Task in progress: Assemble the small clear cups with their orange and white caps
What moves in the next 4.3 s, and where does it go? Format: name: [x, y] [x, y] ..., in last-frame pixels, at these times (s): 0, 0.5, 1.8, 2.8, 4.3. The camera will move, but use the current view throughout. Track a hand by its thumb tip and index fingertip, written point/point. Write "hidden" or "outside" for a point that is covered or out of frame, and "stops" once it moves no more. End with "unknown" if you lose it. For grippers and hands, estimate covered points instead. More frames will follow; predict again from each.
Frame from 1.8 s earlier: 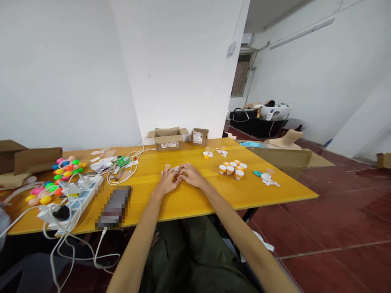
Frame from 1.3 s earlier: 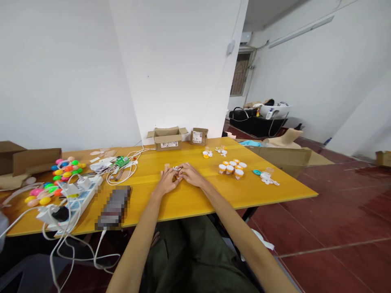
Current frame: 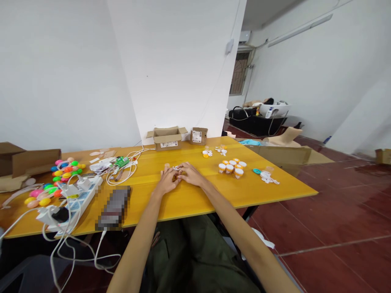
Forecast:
right hand: [177, 177]/[177, 178] [177, 176]/[177, 179] [183, 171]/[180, 172] [184, 172]/[180, 174] [182, 176]/[178, 180]

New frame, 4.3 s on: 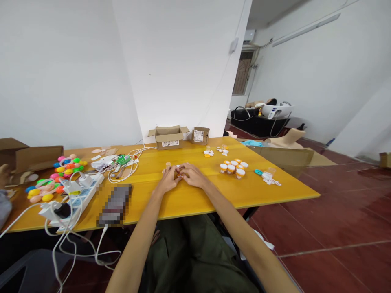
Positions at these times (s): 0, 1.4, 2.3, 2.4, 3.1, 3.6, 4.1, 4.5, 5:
right hand: [183, 175]/[178, 179] [180, 175]/[179, 177] [181, 175]/[179, 177] [181, 174]/[179, 176] [181, 177]/[181, 178] [182, 177]/[181, 178] [181, 177]/[181, 178] [181, 177]/[182, 178] [180, 170]/[176, 166]

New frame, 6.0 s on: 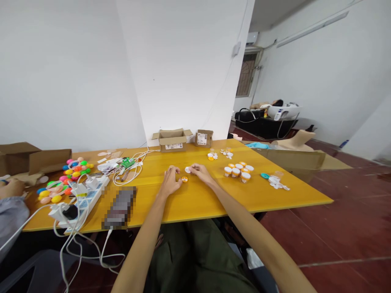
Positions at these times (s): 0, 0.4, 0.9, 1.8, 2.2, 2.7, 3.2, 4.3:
left hand: [180, 179]/[180, 173] [184, 181]/[185, 176] [186, 183]/[185, 177] [186, 181]/[184, 180] [185, 181]/[186, 179] stops
right hand: [186, 168]/[189, 171] [184, 171]/[188, 175] [183, 173]/[187, 176] [187, 177]/[186, 177] [185, 180]/[184, 181] stops

